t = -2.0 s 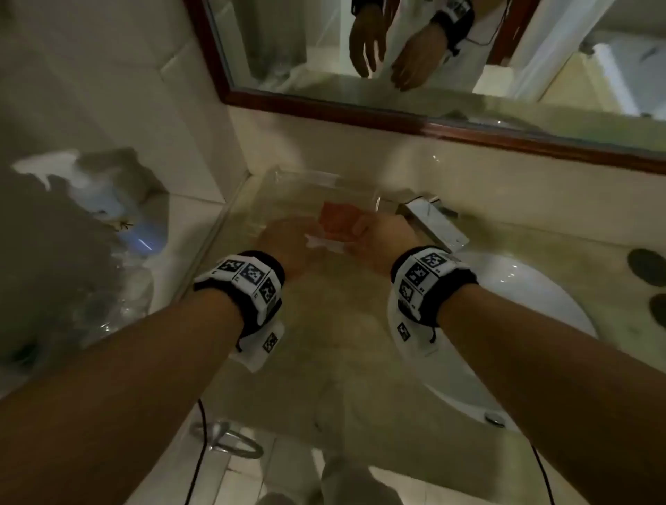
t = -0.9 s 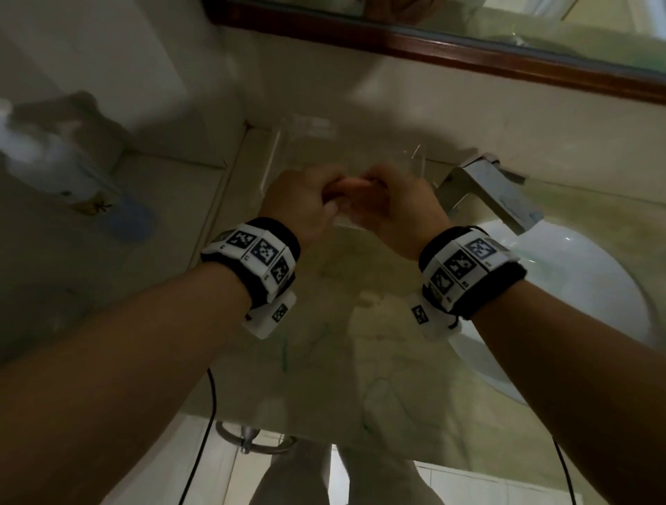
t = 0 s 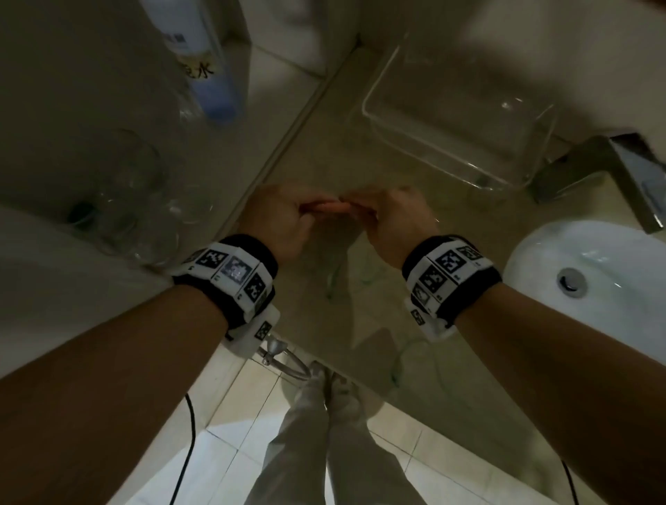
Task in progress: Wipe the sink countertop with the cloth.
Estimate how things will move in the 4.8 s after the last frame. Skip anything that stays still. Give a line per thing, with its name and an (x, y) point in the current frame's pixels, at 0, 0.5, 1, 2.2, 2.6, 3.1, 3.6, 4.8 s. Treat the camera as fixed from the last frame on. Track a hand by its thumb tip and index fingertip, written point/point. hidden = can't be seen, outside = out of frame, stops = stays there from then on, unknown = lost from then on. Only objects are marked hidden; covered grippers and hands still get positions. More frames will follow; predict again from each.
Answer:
orange-red cloth: (333, 207) (323, 238) (307, 284) (339, 280) (365, 217) (310, 275) (356, 343) (411, 361)
left hand: (314, 215)/(335, 198) (321, 267)/(331, 247) (289, 283)/(293, 257) (290, 287)/(293, 259) (291, 288)/(293, 260) (281, 274)/(293, 258) (291, 292)/(292, 263) (378, 368)/(394, 321)
right hand: (353, 205)/(336, 196) (320, 262)/(317, 223) (309, 300)/(309, 271) (352, 300)/(349, 270) (372, 217)/(376, 194) (310, 285)/(311, 258) (356, 361)/(357, 337) (413, 368)/(422, 354)

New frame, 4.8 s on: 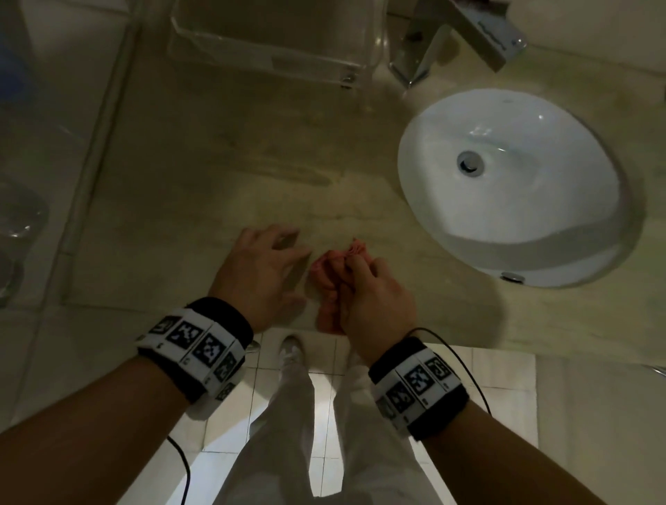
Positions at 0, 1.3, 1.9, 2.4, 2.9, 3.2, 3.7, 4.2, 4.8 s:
orange-red cloth: (333, 281) (324, 282) (249, 219) (261, 209) (208, 214) (285, 251) (456, 292) (664, 305) outside
left hand: (306, 303)/(308, 252) (282, 301)/(271, 237) (224, 294)/(183, 225) (219, 285)/(180, 217) (200, 285)/(188, 225) (262, 293)/(261, 234) (415, 322)/(415, 270) outside/(660, 292) outside
right hand: (339, 288)/(344, 271) (330, 307)/(333, 291) (256, 222)/(261, 214) (270, 209)/(268, 201) (203, 227)/(214, 219) (277, 260)/(283, 257) (468, 304)/(452, 288) outside/(660, 288) outside

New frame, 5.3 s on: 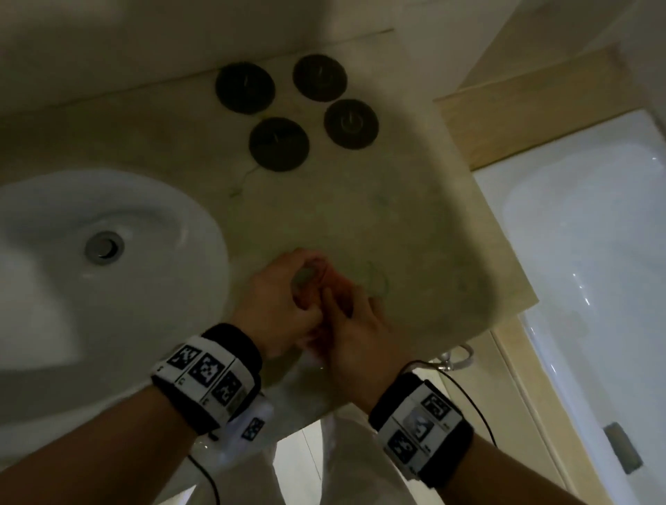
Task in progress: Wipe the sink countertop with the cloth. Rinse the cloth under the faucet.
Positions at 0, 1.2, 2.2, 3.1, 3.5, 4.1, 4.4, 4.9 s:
orange-red cloth: (325, 294) (266, 297) (245, 316) (293, 356) (169, 384) outside outside outside
left hand: (323, 304)/(329, 259) (240, 339)/(230, 301) (191, 367)/(178, 325) (123, 404)/(111, 360) (71, 405)/(60, 370) outside outside outside
right hand: (309, 335)/(322, 298) (288, 307)/(274, 280) (263, 321)/(257, 293) (301, 368)/(310, 342) (177, 387)/(187, 360) (27, 373)/(2, 367) outside (19, 318)/(20, 316)

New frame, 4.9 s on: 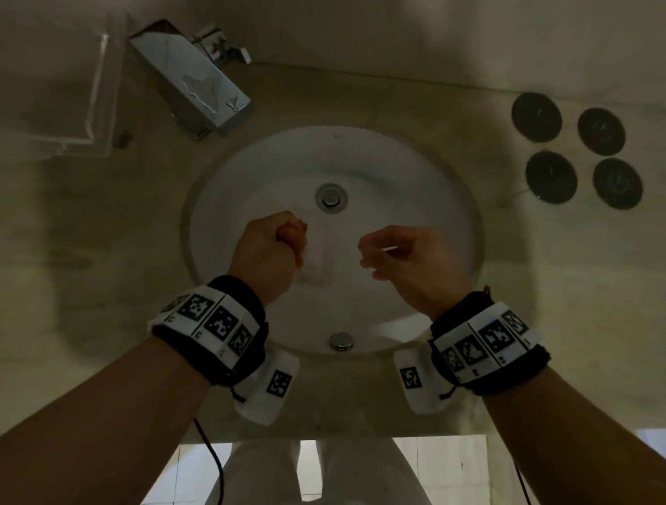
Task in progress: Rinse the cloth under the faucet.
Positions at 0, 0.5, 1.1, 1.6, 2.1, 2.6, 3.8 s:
orange-red cloth: (295, 238) (285, 228) (278, 188) (278, 179) (264, 172) (267, 157) (262, 172)
left hand: (278, 255)/(302, 251) (287, 189)/(284, 217) (268, 167)/(278, 187) (270, 148)/(279, 151) (259, 129)/(266, 145) (255, 120)/(260, 142) (259, 131)/(261, 139)
right hand: (365, 246)/(360, 244) (324, 182)/(322, 180) (272, 101)/(230, 61) (273, 133)/(264, 108) (255, 158)/(257, 142) (258, 161)/(263, 150) (251, 140)/(261, 148)

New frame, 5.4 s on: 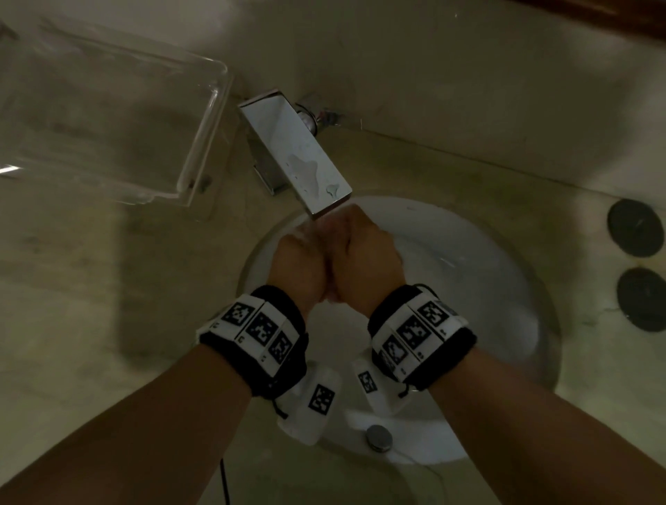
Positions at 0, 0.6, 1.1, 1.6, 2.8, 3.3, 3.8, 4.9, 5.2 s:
orange-red cloth: (331, 266) (333, 270) (332, 258) (320, 259) (336, 273) (334, 260) (333, 251) (353, 280) (372, 310)
right hand: (334, 223)/(331, 225) (321, 248)/(328, 227) (328, 226)/(337, 230) (334, 256)/(331, 224) (333, 225)/(343, 236) (338, 235)/(339, 209) (347, 156)/(366, 109) (359, 277)/(363, 267) (359, 327)/(359, 299)

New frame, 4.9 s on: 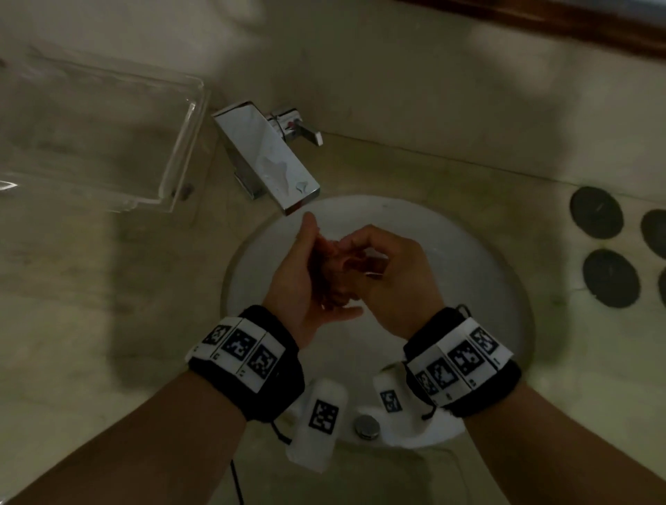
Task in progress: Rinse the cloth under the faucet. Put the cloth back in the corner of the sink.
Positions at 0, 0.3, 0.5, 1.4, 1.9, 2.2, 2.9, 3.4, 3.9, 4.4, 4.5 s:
orange-red cloth: (329, 271) (349, 299) (359, 311) (397, 354) (402, 352) (401, 344) (249, 277) (124, 205) (83, 175) (84, 157) (88, 152)
left hand: (319, 220)/(360, 254) (342, 249)/(358, 270) (361, 258)/(365, 289) (394, 304)/(397, 340) (395, 298)/(395, 336) (397, 276)/(407, 329) (251, 267)/(254, 250) (100, 220)/(115, 169) (47, 140)/(70, 138) (55, 143)/(65, 107) (54, 135)/(61, 103)
right hand: (334, 268)/(336, 257) (337, 314)/(334, 288) (366, 299)/(374, 291) (407, 366)/(413, 362) (409, 370)/(409, 365) (391, 362)/(395, 331) (280, 219)/(268, 231) (151, 103)/(167, 157) (68, 95)/(101, 133) (47, 45)/(116, 125) (52, 69)/(121, 119)

